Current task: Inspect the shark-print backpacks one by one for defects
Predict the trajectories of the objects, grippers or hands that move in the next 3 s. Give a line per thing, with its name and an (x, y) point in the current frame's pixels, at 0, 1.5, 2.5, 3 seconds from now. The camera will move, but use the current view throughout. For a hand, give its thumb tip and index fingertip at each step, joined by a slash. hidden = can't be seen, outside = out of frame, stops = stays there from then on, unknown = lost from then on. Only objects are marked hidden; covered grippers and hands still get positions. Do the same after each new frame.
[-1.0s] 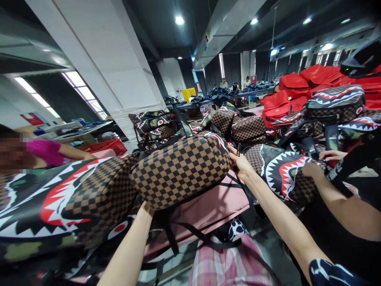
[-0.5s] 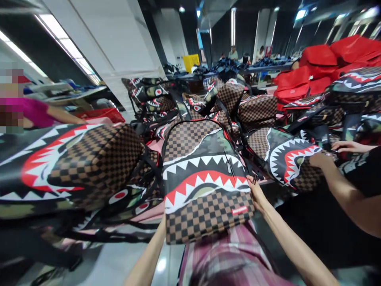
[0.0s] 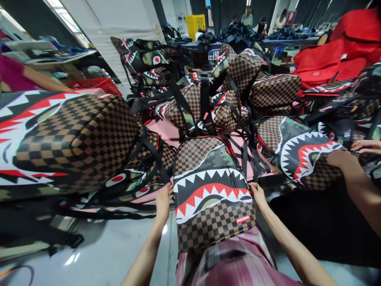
right hand: (251, 184)/(250, 186) (228, 154)/(226, 152) stops

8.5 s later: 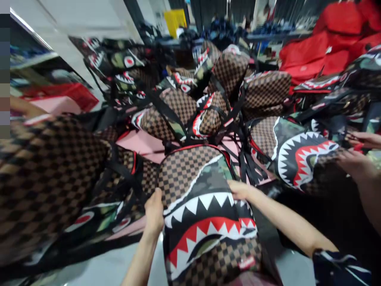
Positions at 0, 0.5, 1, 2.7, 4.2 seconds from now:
checkered shark-print backpack: (207, 214) (201, 236) (205, 240) (224, 220) (207, 233)
left hand: (159, 192)/(165, 195) (147, 200)/(154, 198) (149, 201)/(154, 200) unknown

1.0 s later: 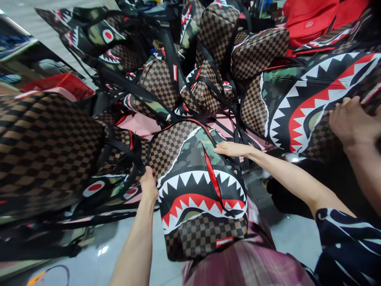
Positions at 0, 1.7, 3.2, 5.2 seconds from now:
checkered shark-print backpack: (198, 192) (219, 182) (191, 178) (203, 195)
right hand: (213, 150)/(224, 153) (228, 147)/(231, 148) (214, 146)/(214, 150) (226, 151)/(223, 152)

